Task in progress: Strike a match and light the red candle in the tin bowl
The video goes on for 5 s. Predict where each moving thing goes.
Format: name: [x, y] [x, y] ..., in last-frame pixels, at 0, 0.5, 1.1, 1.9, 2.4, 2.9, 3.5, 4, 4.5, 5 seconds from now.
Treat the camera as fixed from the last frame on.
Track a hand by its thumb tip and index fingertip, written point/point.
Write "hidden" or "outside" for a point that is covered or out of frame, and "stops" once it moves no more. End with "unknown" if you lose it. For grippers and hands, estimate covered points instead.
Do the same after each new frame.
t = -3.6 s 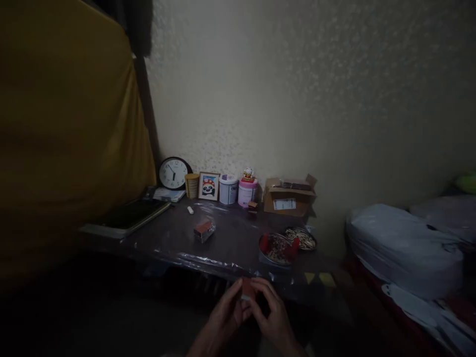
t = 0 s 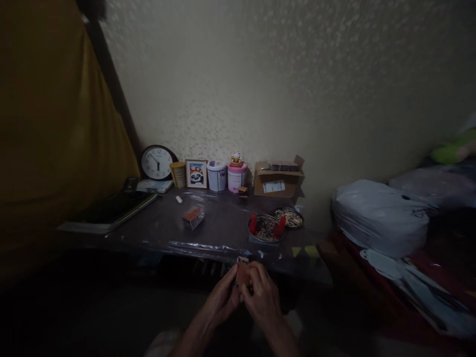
small reddish-brown matchbox: [242, 275] [239, 283] [241, 289] [242, 292] [243, 296] [243, 296] [243, 297] [243, 294] [240, 283] [237, 275]
wooden matchstick: hidden hidden hidden hidden hidden hidden hidden hidden [256, 270] [245, 274]
left hand: [238, 267]/[249, 266] [240, 269]/[247, 266] [243, 274]/[253, 275] [245, 277]/[254, 281] [246, 280]/[255, 287] [247, 281]/[256, 286] [247, 280]/[256, 287] [247, 278]/[256, 281] [239, 269]/[248, 266] [234, 262]/[241, 258]
right hand: [248, 283]/[243, 274] [253, 273]/[247, 276] [252, 282]/[245, 289] [253, 286]/[248, 293] [254, 290]/[252, 295] [255, 292]/[252, 296] [255, 293]/[251, 296] [256, 290]/[252, 293] [260, 273]/[255, 273] [245, 274]/[246, 281]

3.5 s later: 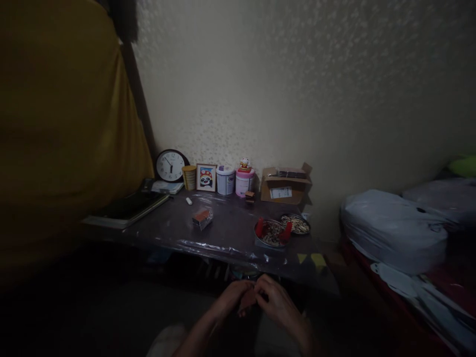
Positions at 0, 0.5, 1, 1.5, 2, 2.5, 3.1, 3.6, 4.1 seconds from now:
small reddish-brown matchbox: [248, 298] [248, 296] [245, 284] [242, 276] [243, 274] [241, 273] [242, 274] [249, 271] [251, 271]
wooden matchstick: hidden hidden [261, 273] [250, 275] hidden hidden hidden [257, 273] [268, 265]
left hand: [252, 282]/[261, 290] [252, 280]/[260, 285] [245, 270]/[254, 268] [240, 263]/[247, 260] [239, 263]/[246, 262] [234, 262]/[242, 264] [237, 263]/[243, 266] [250, 273]/[251, 263] [250, 273]/[252, 265]
right hand: [260, 295]/[256, 299] [260, 292]/[257, 296] [265, 276]/[260, 276] [251, 275]/[251, 282] [246, 277]/[247, 284] [243, 284]/[243, 289] [243, 286]/[243, 292] [257, 273]/[261, 278] [266, 267]/[268, 261]

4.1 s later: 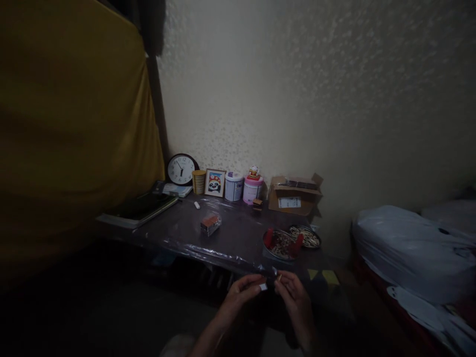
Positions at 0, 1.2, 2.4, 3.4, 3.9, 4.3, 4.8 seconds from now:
wooden matchstick: [278, 280] [274, 282] [276, 278] [268, 285] [267, 288] [272, 285] [283, 274]
left hand: [259, 287]/[261, 278] [260, 289]/[261, 283] [255, 291]/[256, 287] [256, 295]/[254, 286] [254, 294]/[253, 287] [253, 289]/[254, 285] [249, 289]/[251, 285]
right hand: [276, 281]/[278, 275] [278, 280]/[277, 279] [283, 280]/[280, 284] [276, 296]/[270, 292] [275, 295]/[269, 292] [281, 295]/[274, 292] [290, 279]/[286, 280]

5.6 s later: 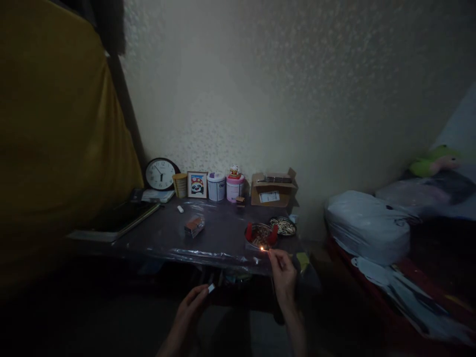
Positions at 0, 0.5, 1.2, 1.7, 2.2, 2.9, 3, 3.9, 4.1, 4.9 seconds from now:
wooden matchstick: [266, 250] [264, 248] [261, 247] [261, 242] [260, 238] [257, 229] [257, 228] [256, 219] [255, 220] [253, 223]
right hand: [272, 253]/[271, 256] [269, 251]/[268, 253] [265, 249]/[264, 249] [267, 243]/[265, 244] [264, 241]/[265, 241] [262, 234]/[263, 234] [262, 232]/[263, 233] [260, 221]/[260, 223] stops

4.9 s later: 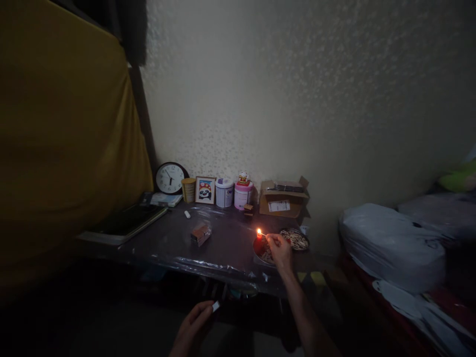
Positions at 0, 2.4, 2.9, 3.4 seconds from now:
small reddish-brown matchbox: [215, 306] hidden hidden [238, 304]
wooden matchstick: [263, 235] [310, 247] [299, 236] hidden
right hand: [269, 237]/[267, 238] [316, 244]/[316, 249] [302, 237]/[302, 239] [281, 271]/[278, 280]

